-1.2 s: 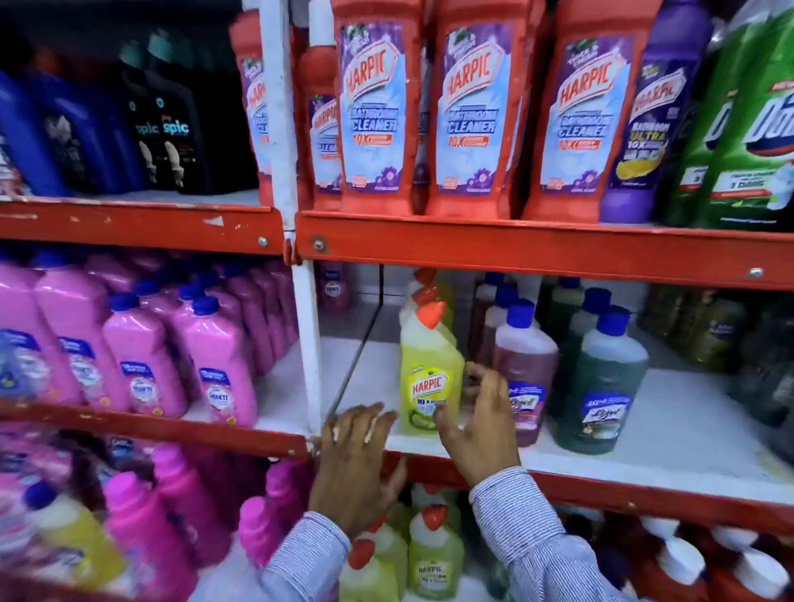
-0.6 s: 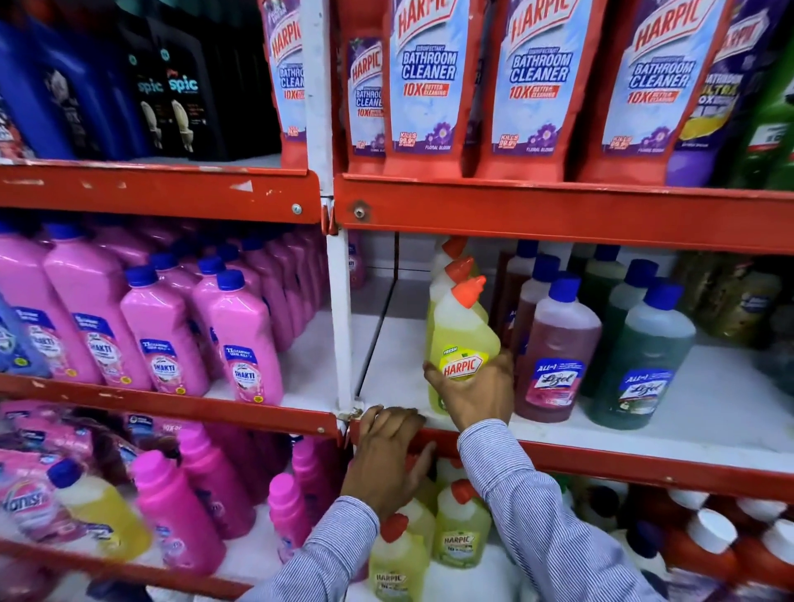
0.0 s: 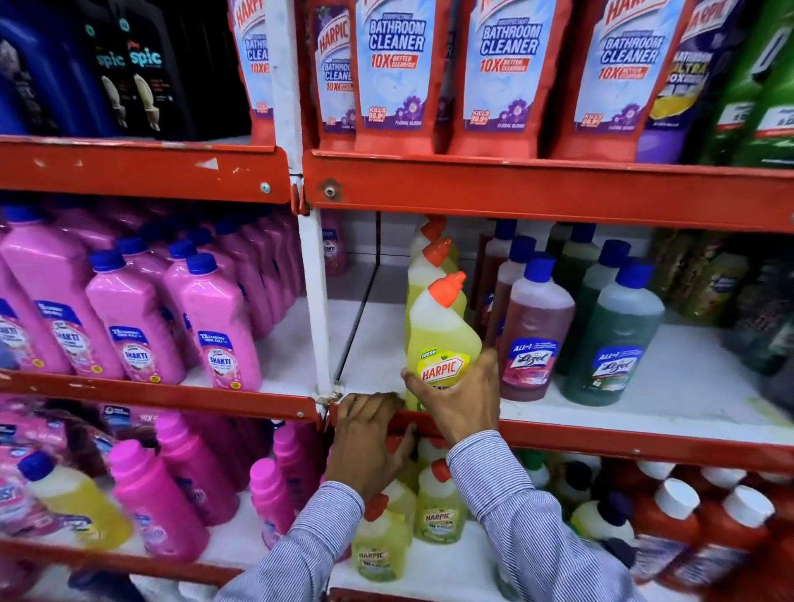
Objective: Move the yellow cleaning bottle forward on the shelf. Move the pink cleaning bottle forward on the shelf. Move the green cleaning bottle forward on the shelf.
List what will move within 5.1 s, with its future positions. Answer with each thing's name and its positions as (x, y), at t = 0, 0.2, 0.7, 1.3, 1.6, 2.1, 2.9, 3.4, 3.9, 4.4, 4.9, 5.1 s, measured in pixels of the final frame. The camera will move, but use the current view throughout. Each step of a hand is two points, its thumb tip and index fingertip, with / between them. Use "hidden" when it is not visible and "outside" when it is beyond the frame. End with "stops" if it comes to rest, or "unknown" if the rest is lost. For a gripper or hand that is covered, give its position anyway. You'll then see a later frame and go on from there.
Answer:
yellow Harpic bottle with orange cap: (442, 345) (442, 349) (442, 349) (442, 349) (442, 349) (442, 349) (442, 349) (459, 349) (438, 347) stops
pink Lizol bottle with blue cap: (531, 331) (531, 331) (534, 329) (545, 348) (550, 351) (550, 351) (550, 351) (550, 351) (550, 351) (550, 351) (543, 348) (541, 347)
green Lizol bottle with blue cap: (614, 336) (614, 336) (614, 336) (614, 336) (614, 336) (622, 340) (652, 358) stops
left hand: (411, 427)/(402, 408) (414, 426)/(404, 410) (415, 428)/(404, 410) (417, 426)/(404, 410) (417, 426)/(404, 411) (417, 426)/(403, 412) (415, 430)/(402, 411) (451, 411)/(438, 379) (432, 406)/(421, 380) (466, 406)/(456, 387) (526, 399)/(505, 377) (521, 399)/(502, 376)
right hand: (402, 370)/(468, 355) (482, 378)/(525, 359) (491, 368)/(556, 352) (499, 394)/(564, 372) (586, 392)/(628, 382) (577, 372)/(645, 364) (632, 385)/(694, 384) (481, 412)/(488, 377) (467, 414)/(465, 369) (559, 418)/(591, 399) (543, 414)/(557, 374) (543, 415)/(555, 373)

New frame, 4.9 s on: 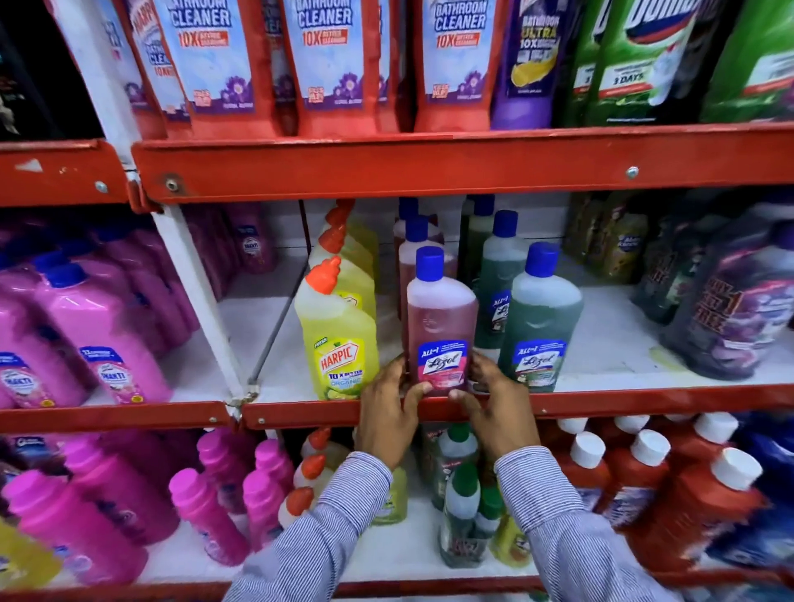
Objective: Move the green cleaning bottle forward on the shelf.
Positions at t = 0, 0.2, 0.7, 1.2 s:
left hand: (429, 376)/(414, 356) (425, 376)/(411, 356) (506, 386)/(494, 357) (518, 377)/(496, 356)
right hand: (448, 388)/(461, 347) (448, 388)/(459, 347) (549, 385)/(573, 348) (546, 389)/(543, 347)

